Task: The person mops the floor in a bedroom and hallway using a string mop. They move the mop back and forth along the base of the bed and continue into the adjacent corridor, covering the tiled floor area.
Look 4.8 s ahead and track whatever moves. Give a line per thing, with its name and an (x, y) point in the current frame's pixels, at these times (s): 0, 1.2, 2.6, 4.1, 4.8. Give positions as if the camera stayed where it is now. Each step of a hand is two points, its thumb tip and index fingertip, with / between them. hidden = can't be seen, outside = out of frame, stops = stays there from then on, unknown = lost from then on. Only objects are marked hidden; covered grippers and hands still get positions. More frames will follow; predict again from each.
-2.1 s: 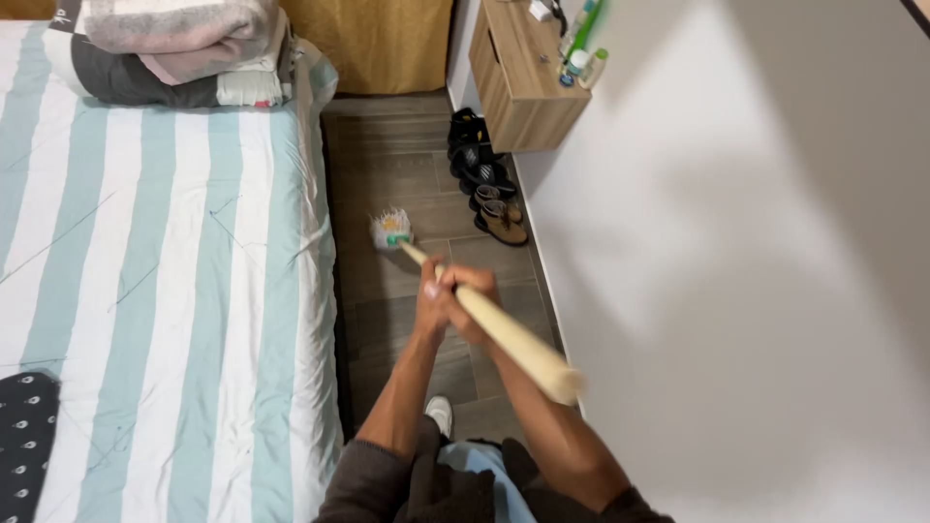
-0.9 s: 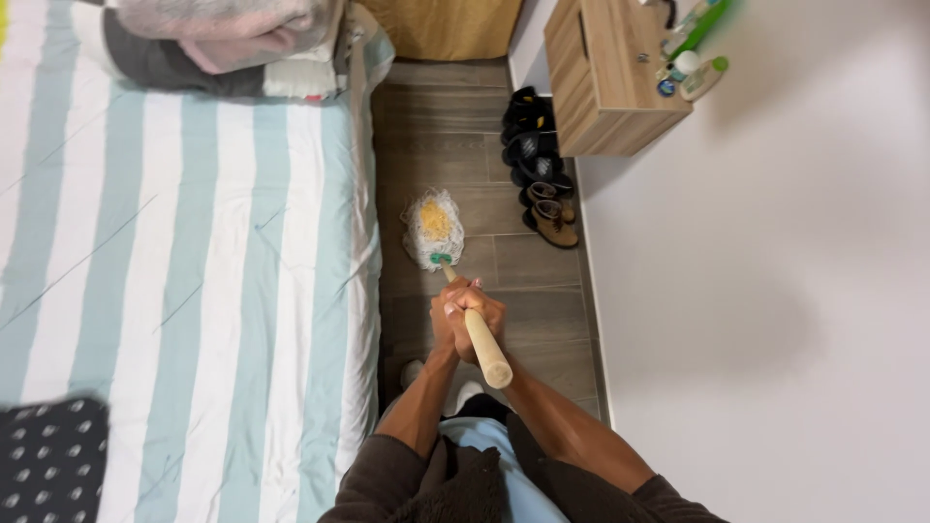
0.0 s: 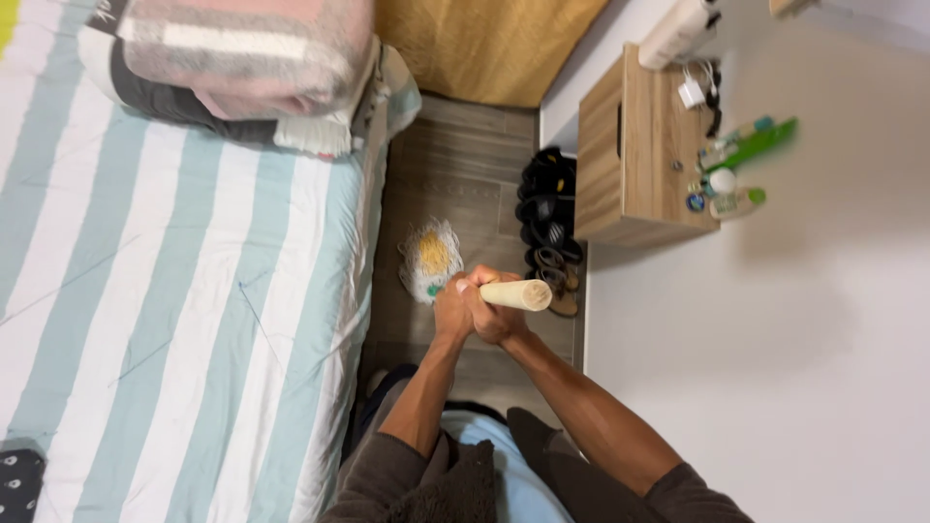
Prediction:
string mop with wooden handle: (445, 288) (478, 150) (477, 222) (519, 184) (462, 300)
left hand: (476, 284)/(474, 290) (486, 208)/(482, 186) (526, 241)/(511, 254) (517, 241)/(520, 226) (506, 308)/(501, 329)
right hand: (463, 286)/(475, 301) (451, 179)/(453, 192) (529, 186)/(525, 217) (516, 200)/(515, 239) (486, 301)/(499, 338)

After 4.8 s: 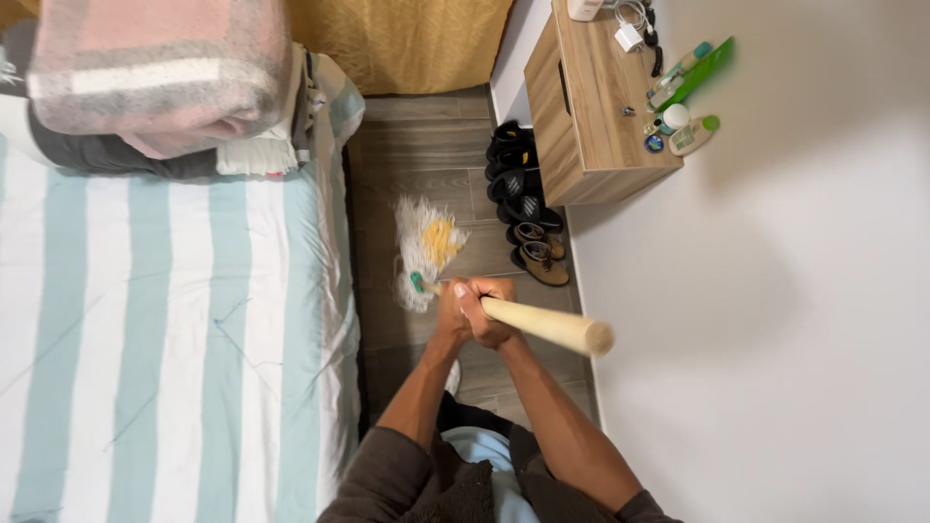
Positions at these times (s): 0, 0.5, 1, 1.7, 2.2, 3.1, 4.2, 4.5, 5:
string mop with wooden handle: (434, 288) (413, 354) (433, 320) (465, 349) (427, 395) (486, 391) (620, 420) (620, 446) (549, 453)
left hand: (485, 286)/(485, 309) (454, 355)/(457, 344) (508, 319)/(489, 324) (502, 383)/(498, 374) (471, 402)/(464, 402) (531, 401)/(510, 406) (631, 462)/(626, 453) (624, 463)/(614, 483) (587, 491)/(574, 477)
right hand: (454, 283)/(476, 318) (442, 338)/(457, 381) (534, 415)/(528, 423) (523, 386)/(511, 413) (485, 414)/(495, 439) (518, 452)/(533, 473) (638, 465)/(626, 497) (653, 487)/outside outside

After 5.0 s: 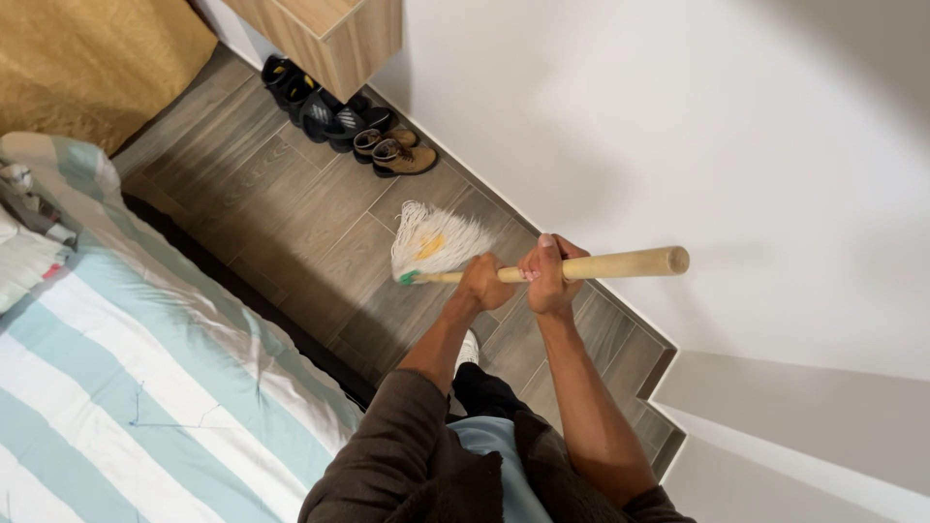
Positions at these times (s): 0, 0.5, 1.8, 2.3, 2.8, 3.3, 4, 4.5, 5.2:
string mop with wooden handle: (452, 278) (406, 342) (559, 299) (571, 333) (516, 373) (499, 434) (620, 405) (672, 407) (610, 498)
left hand: (519, 282)/(505, 282) (459, 319)/(462, 324) (579, 318)/(582, 321) (606, 354)/(584, 353) (557, 366)/(553, 371) (530, 396)/(530, 396) (652, 390)/(642, 387) (670, 410)/(668, 390) (633, 493)/(629, 492)
right hand: (544, 235)/(536, 275) (468, 286)/(479, 320) (595, 351)/(606, 380) (636, 349)/(630, 386) (624, 351)/(618, 390) (576, 396)/(595, 429) (715, 452)/(734, 486) (739, 478)/(737, 516) outside

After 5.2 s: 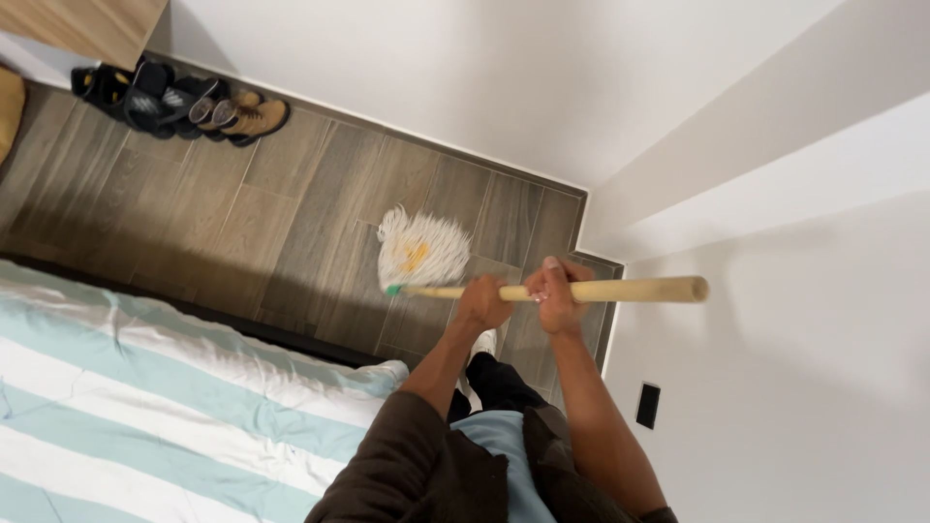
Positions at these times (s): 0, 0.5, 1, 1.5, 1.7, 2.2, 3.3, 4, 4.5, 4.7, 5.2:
string mop with wooden handle: (450, 292) (423, 348) (513, 340) (576, 258) (610, 242) (632, 285) (523, 465) (672, 395) (690, 430) (667, 455) outside
left hand: (504, 295)/(504, 298) (474, 335)/(474, 333) (555, 330)/(554, 335) (602, 265)/(589, 273) (634, 259)/(609, 259) (651, 309)/(637, 311) (549, 428)/(547, 428) (680, 405)/(659, 406) (662, 438)/(658, 439) (671, 471)/(657, 463) outside
right hand: (546, 258)/(543, 297) (494, 303)/(505, 339) (586, 322)/(601, 353) (620, 300)/(638, 322) (623, 289)/(636, 313) (700, 304)/(693, 337) (604, 475)/(607, 495) (748, 465)/(757, 500) (758, 491)/outside (768, 513)/outside outside

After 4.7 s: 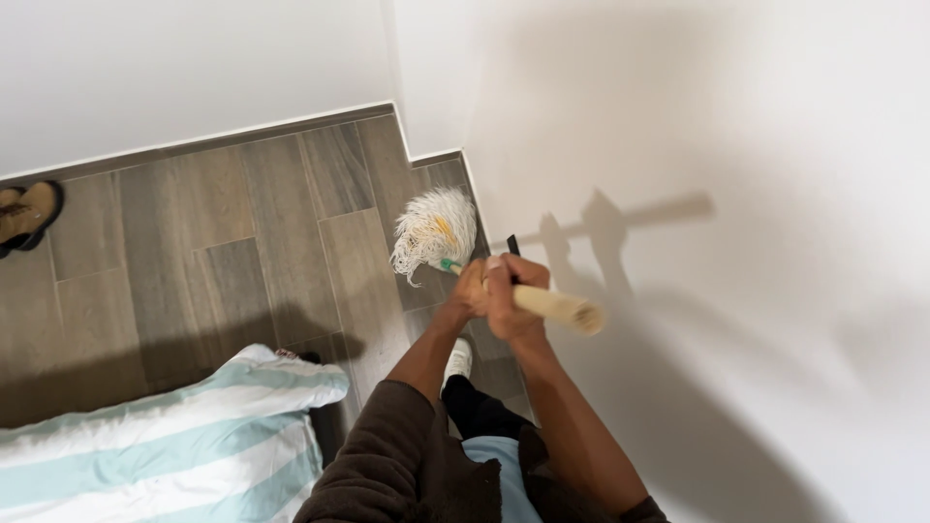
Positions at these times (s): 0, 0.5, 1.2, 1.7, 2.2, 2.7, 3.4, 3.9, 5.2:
string mop with wooden handle: (458, 270) (420, 383) (384, 493) (461, 458) (543, 496) outside outside outside outside
left hand: (510, 288)/(499, 289) (496, 369)/(483, 369) (444, 434)/(444, 437) (518, 422)/(517, 422) (588, 467)/(584, 472) outside outside outside outside
right hand: (496, 256)/(496, 298) (496, 356)/(499, 402) (428, 483)/(453, 514) (515, 505)/outside outside outside outside outside outside

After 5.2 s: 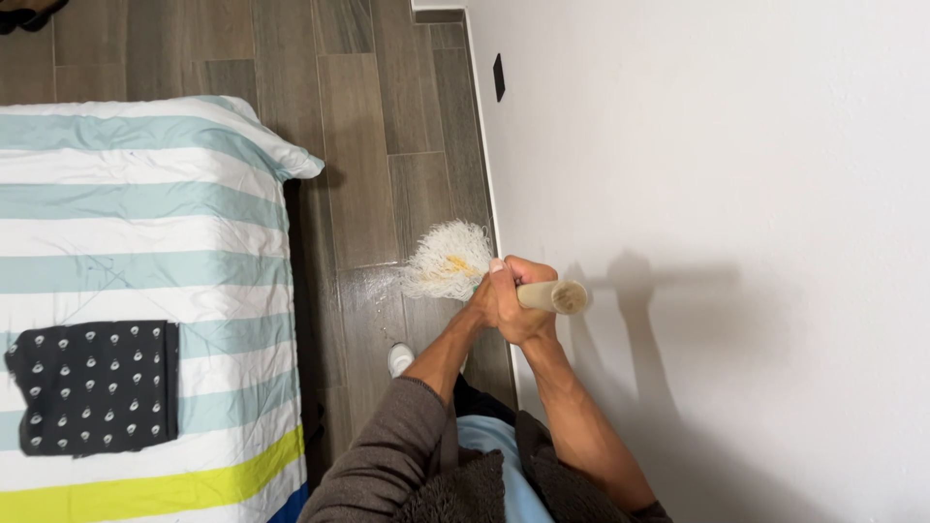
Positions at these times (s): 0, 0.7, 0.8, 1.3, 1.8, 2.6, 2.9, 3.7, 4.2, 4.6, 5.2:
string mop with wooden handle: (480, 280) (355, 317) (340, 333) (343, 374) (432, 380) (497, 428) (436, 461) (354, 508) outside outside outside
left hand: (520, 270)/(502, 285) (425, 322)/(419, 327) (412, 329)/(403, 336) (415, 358)/(406, 365) (498, 366)/(486, 368) (527, 399)/(519, 422) (492, 452)/(486, 450) (419, 478)/(409, 482) (484, 502)/(477, 504) outside outside
right hand: (499, 261)/(513, 298) (415, 317)/(433, 346) (398, 332)/(418, 360) (387, 376)/(413, 400) (485, 392)/(506, 418) (508, 425)/(523, 463) (494, 489)/outside outside outside outside outside

